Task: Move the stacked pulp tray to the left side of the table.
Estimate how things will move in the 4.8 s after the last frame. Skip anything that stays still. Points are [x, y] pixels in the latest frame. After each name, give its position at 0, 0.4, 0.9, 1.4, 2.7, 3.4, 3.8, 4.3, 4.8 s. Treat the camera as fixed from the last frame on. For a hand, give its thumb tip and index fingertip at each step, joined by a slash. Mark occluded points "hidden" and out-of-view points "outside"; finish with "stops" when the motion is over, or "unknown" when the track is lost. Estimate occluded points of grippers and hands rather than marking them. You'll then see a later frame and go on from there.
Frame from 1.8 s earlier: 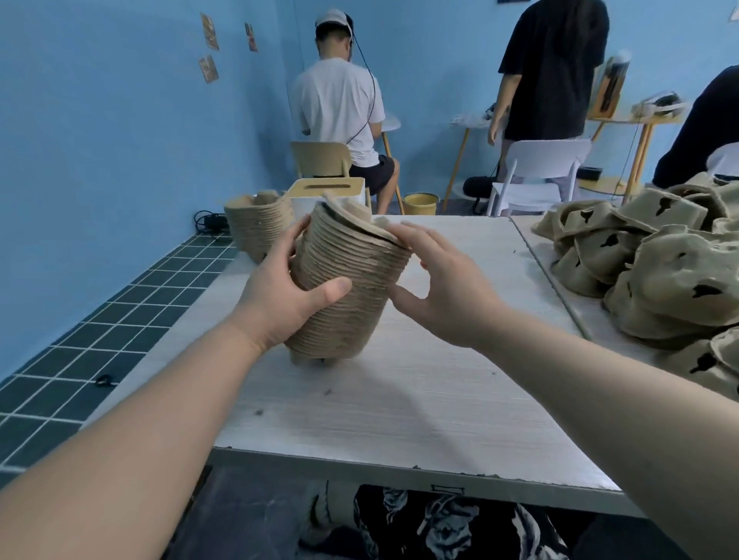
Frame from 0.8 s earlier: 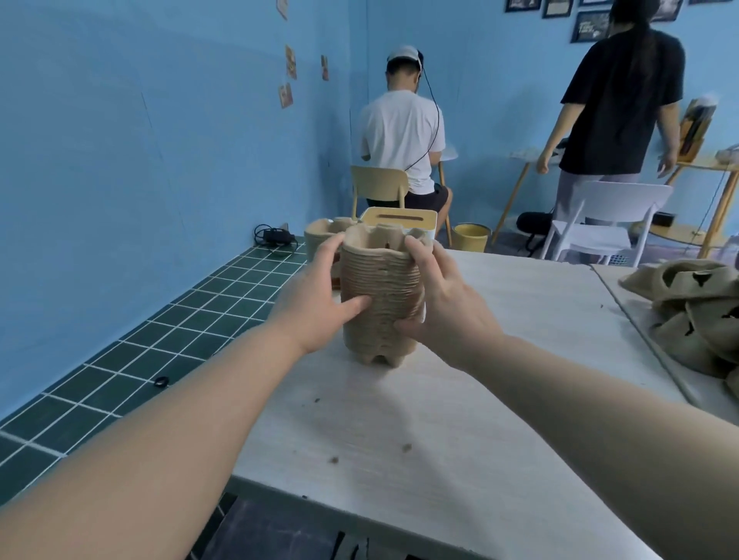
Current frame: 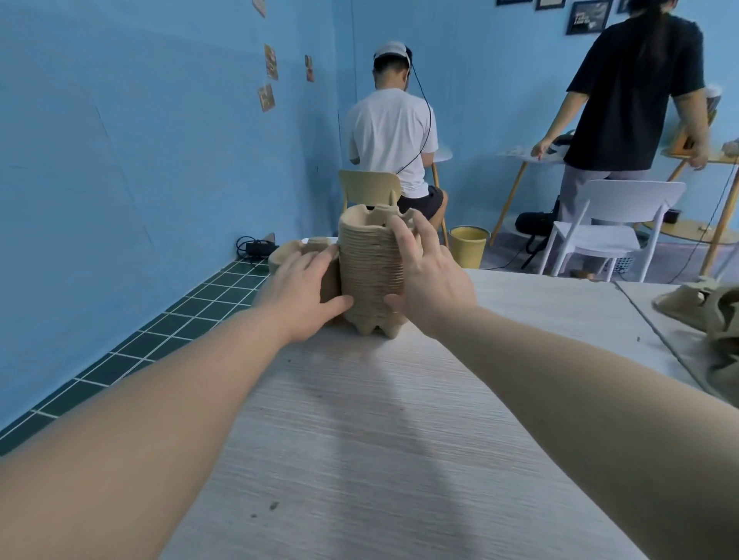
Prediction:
left hand: [351, 294]/[331, 240] [355, 301]/[337, 241] [528, 411]/[510, 314] outside outside outside outside outside/[726, 559] outside/[679, 444]
right hand: [388, 298]/[394, 216] [389, 298]/[394, 214] [575, 415]/[574, 340] outside outside outside outside outside outside

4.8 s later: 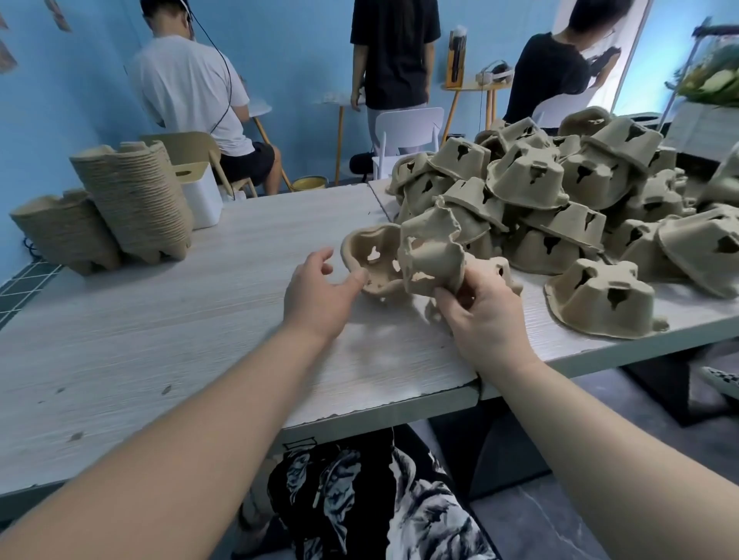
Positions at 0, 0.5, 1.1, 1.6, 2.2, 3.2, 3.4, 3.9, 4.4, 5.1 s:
brown pulp tray: [374, 260] [394, 250] [388, 280] [399, 313] [369, 307] [351, 322] [354, 330] [386, 324] [441, 311] [462, 306]
brown pulp tray: [432, 252] [452, 246] [425, 249] [429, 251] [428, 260] [378, 281] [378, 281] [377, 286] [392, 293] [395, 292]
brown pulp tray: [497, 275] [497, 275] [497, 275] [497, 275] [497, 275] [497, 275] [497, 275] [497, 275] [477, 281] [463, 251]
left hand: [364, 268]/[332, 247] [367, 257]/[344, 224] [350, 291]/[328, 267] [354, 310]/[345, 286] [353, 307]/[348, 292] [346, 305]/[344, 290] [341, 302]/[347, 291] [414, 311]/[362, 246] [408, 305]/[361, 247] [414, 308]/[370, 250]
right hand: [437, 290]/[441, 296] [453, 279]/[453, 287] [447, 276]/[449, 274] [421, 306]/[417, 266] [398, 299]/[394, 292] [380, 318]/[373, 304] [388, 322]/[376, 306] [407, 316]/[385, 300] [455, 292]/[482, 241] [451, 261]/[484, 228]

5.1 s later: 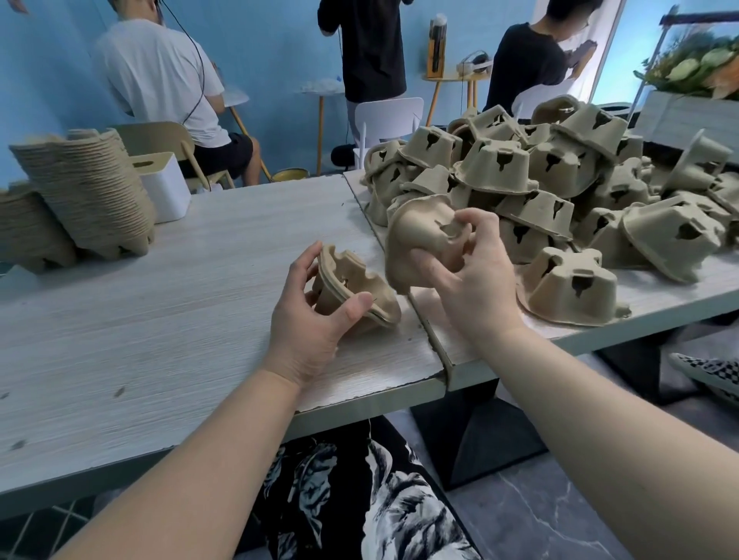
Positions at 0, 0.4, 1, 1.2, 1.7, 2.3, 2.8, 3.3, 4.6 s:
brown pulp tray: [350, 293] [343, 296] [346, 296] [346, 296] [344, 296] [338, 294] [357, 287] [454, 282] [444, 284]
brown pulp tray: [425, 240] [390, 258] [392, 256] [391, 258] [389, 266] [371, 271] [371, 274] [473, 278] hidden
brown pulp tray: [570, 286] [570, 286] [570, 286] [570, 286] [570, 286] [570, 286] [570, 286] [559, 281] [504, 274]
left hand: [375, 300]/[331, 241] [379, 302]/[346, 247] [382, 305]/[339, 243] [385, 306]/[341, 243] [382, 305]/[342, 241] [376, 298]/[325, 236] [402, 303]/[343, 228] [504, 305]/[442, 224] [493, 308]/[438, 229]
right hand: [415, 251]/[449, 216] [419, 229]/[420, 245] [408, 233]/[410, 203] [408, 239]/[404, 230] [413, 255]/[412, 206] [403, 274]/[392, 279] [406, 304]/[384, 290] [529, 288]/[559, 236] [525, 255]/[531, 248]

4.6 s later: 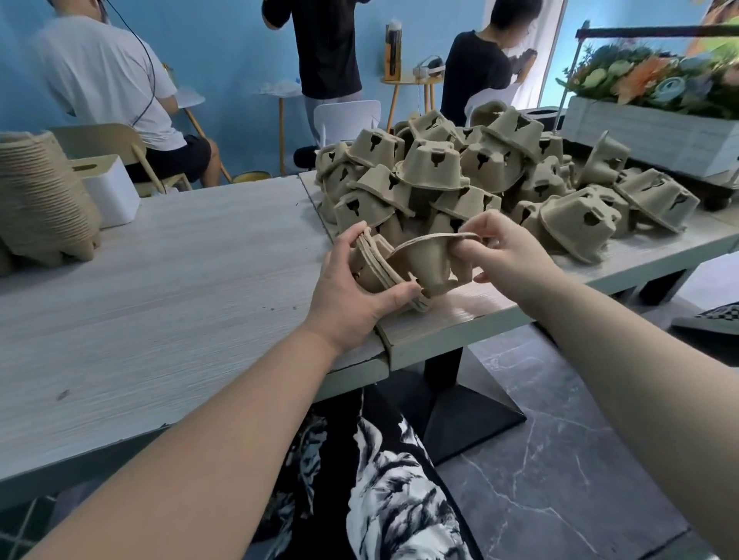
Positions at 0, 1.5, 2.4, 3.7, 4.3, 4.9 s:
brown pulp tray: [379, 272] [342, 186] [439, 206] [472, 212] [500, 239] [491, 251]
brown pulp tray: [433, 261] [356, 164] [471, 182] [511, 185] hidden hidden
brown pulp tray: [432, 166] [418, 158] [431, 164] [445, 142] [505, 199] [491, 207]
left hand: [420, 291]/[373, 223] [372, 187]/[325, 161] [462, 208]/[400, 168] [518, 197]/[421, 172] [546, 235]/[454, 195] [526, 254]/[446, 214]
right hand: [451, 244]/[456, 238] [399, 160]/[408, 133] [454, 183]/[447, 160] [465, 166]/[472, 140] [531, 197]/[531, 130] [531, 216]/[515, 196]

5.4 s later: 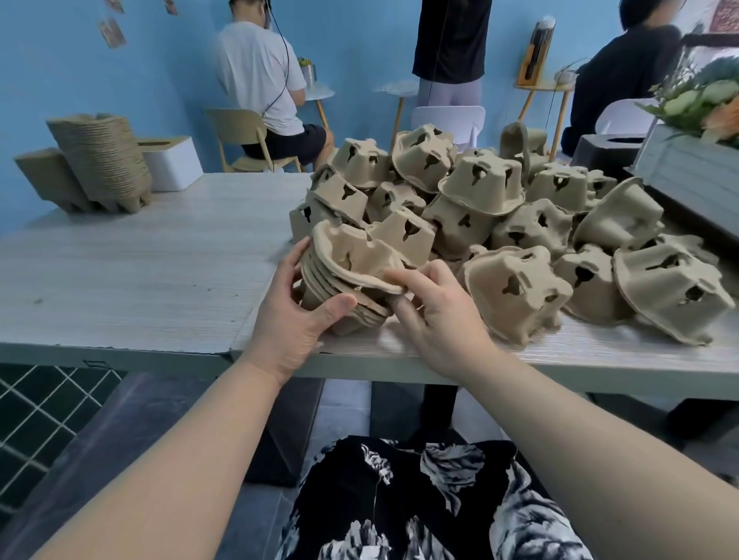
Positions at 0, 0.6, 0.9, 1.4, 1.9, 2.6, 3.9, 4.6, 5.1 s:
brown pulp tray: [338, 294] [325, 279] [317, 279] [320, 282] [319, 282] [319, 281] [332, 289] [404, 292] [407, 293]
brown pulp tray: [356, 261] [335, 264] [326, 264] [328, 268] [329, 269] [328, 266] hidden hidden hidden
brown pulp tray: [403, 237] [403, 237] [394, 234] [386, 242] [388, 237] [394, 263] [352, 264] [420, 277] [422, 280]
left hand: [355, 301]/[318, 242] [346, 279]/[304, 232] [333, 275]/[292, 232] [333, 275]/[295, 237] [340, 279]/[297, 238] [338, 275]/[294, 238] [352, 282]/[309, 238] [425, 301]/[374, 243] [428, 309]/[377, 244]
right hand: [390, 293]/[381, 271] [388, 302]/[389, 250] [387, 258]/[415, 206] [386, 246]/[417, 209] [375, 257]/[422, 203] [398, 249]/[423, 226] [385, 298]/[379, 290] [516, 281]/[522, 247] [521, 292]/[540, 273]

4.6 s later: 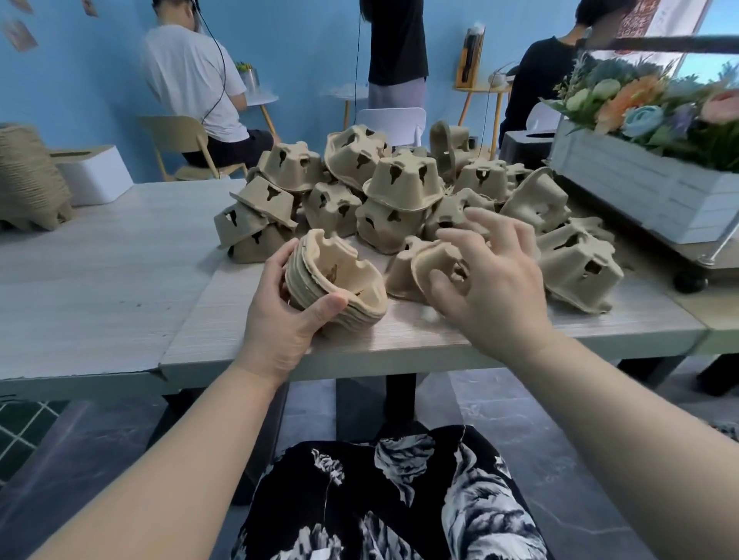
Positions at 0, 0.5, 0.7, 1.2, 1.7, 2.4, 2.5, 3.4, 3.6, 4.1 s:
brown pulp tray: [450, 275] [448, 271] [459, 238] [373, 243] [367, 253] [355, 244] [357, 233] [336, 266] stops
left hand: [346, 293]/[304, 243] [350, 301]/[306, 243] [350, 302]/[306, 242] [350, 299]/[303, 243] [352, 301]/[305, 242] [348, 301]/[301, 241] [348, 301]/[301, 242] [347, 299]/[297, 242] [343, 300]/[298, 241] [335, 287]/[286, 237]
right hand: [436, 268]/[441, 236] [444, 278]/[460, 260] [453, 252]/[486, 243] [381, 230]/[401, 244] [382, 250]/[388, 180] [391, 212]/[395, 223] [394, 211]/[398, 223] [367, 282]/[371, 255] [381, 292]/[373, 283] [402, 273]/[410, 227]

